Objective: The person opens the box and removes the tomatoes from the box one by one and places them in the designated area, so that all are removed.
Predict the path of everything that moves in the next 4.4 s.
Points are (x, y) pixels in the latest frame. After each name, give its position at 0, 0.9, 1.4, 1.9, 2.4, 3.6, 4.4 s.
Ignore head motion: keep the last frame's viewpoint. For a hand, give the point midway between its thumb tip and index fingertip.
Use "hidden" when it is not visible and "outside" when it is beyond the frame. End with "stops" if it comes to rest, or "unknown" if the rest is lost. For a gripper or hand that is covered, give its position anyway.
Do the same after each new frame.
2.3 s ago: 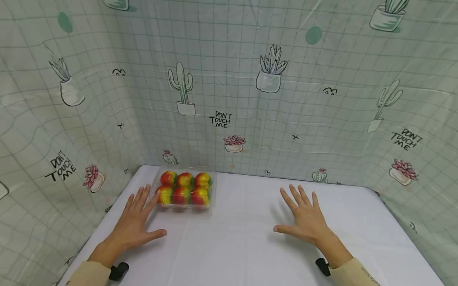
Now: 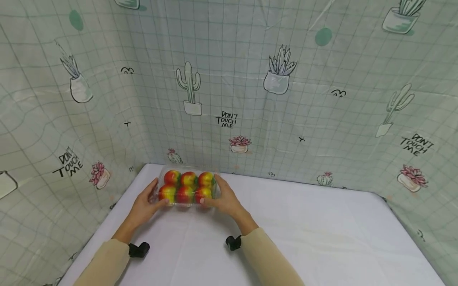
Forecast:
clear plastic box of tomatoes: (188, 187) (189, 188) (196, 191) (205, 193) (213, 197) (230, 202) (237, 205)
left hand: (166, 188) (169, 190) (176, 194) (185, 197) (193, 200) (209, 205) (217, 209)
right hand: (212, 186) (213, 187) (221, 191) (230, 194) (238, 197) (257, 205) (265, 207)

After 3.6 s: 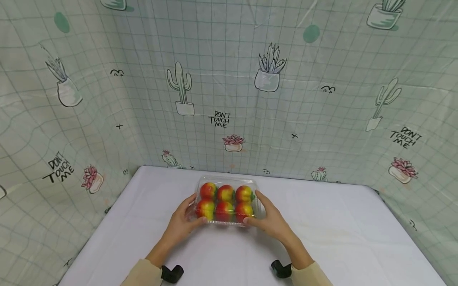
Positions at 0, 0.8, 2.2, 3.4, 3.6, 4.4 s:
clear plastic box of tomatoes: (225, 201) (233, 204) (243, 205) stops
left hand: (204, 205) (212, 209) (222, 210) (220, 211) (220, 211) (216, 212)
right hand: (252, 203) (260, 205) (271, 207) (272, 205) (269, 206) (253, 212)

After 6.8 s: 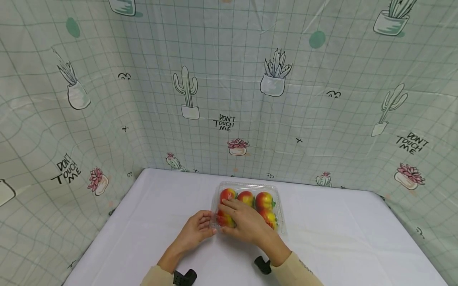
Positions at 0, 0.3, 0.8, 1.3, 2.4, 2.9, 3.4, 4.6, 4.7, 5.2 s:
left hand: (219, 220) (219, 221) (219, 220) (219, 221) (219, 220) (218, 218) (220, 215) (245, 220) (249, 221) (261, 223)
right hand: (222, 216) (222, 217) (222, 216) (222, 217) (225, 217) (232, 217) (242, 219) (274, 216) (277, 216) (281, 218)

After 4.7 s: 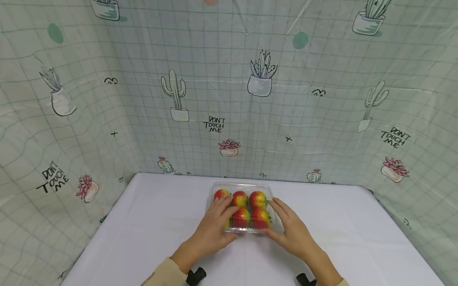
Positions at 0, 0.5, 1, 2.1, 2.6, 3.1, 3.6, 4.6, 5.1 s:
left hand: (241, 221) (253, 221) (263, 222) (273, 219) stops

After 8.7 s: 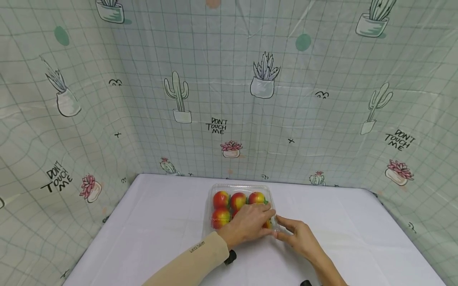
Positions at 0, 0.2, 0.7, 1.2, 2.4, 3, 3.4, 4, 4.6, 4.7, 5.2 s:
left hand: (277, 221) (276, 221) (277, 220) (277, 221) (250, 220) (228, 218) (221, 216) (215, 218) (214, 220) (214, 220) (212, 225)

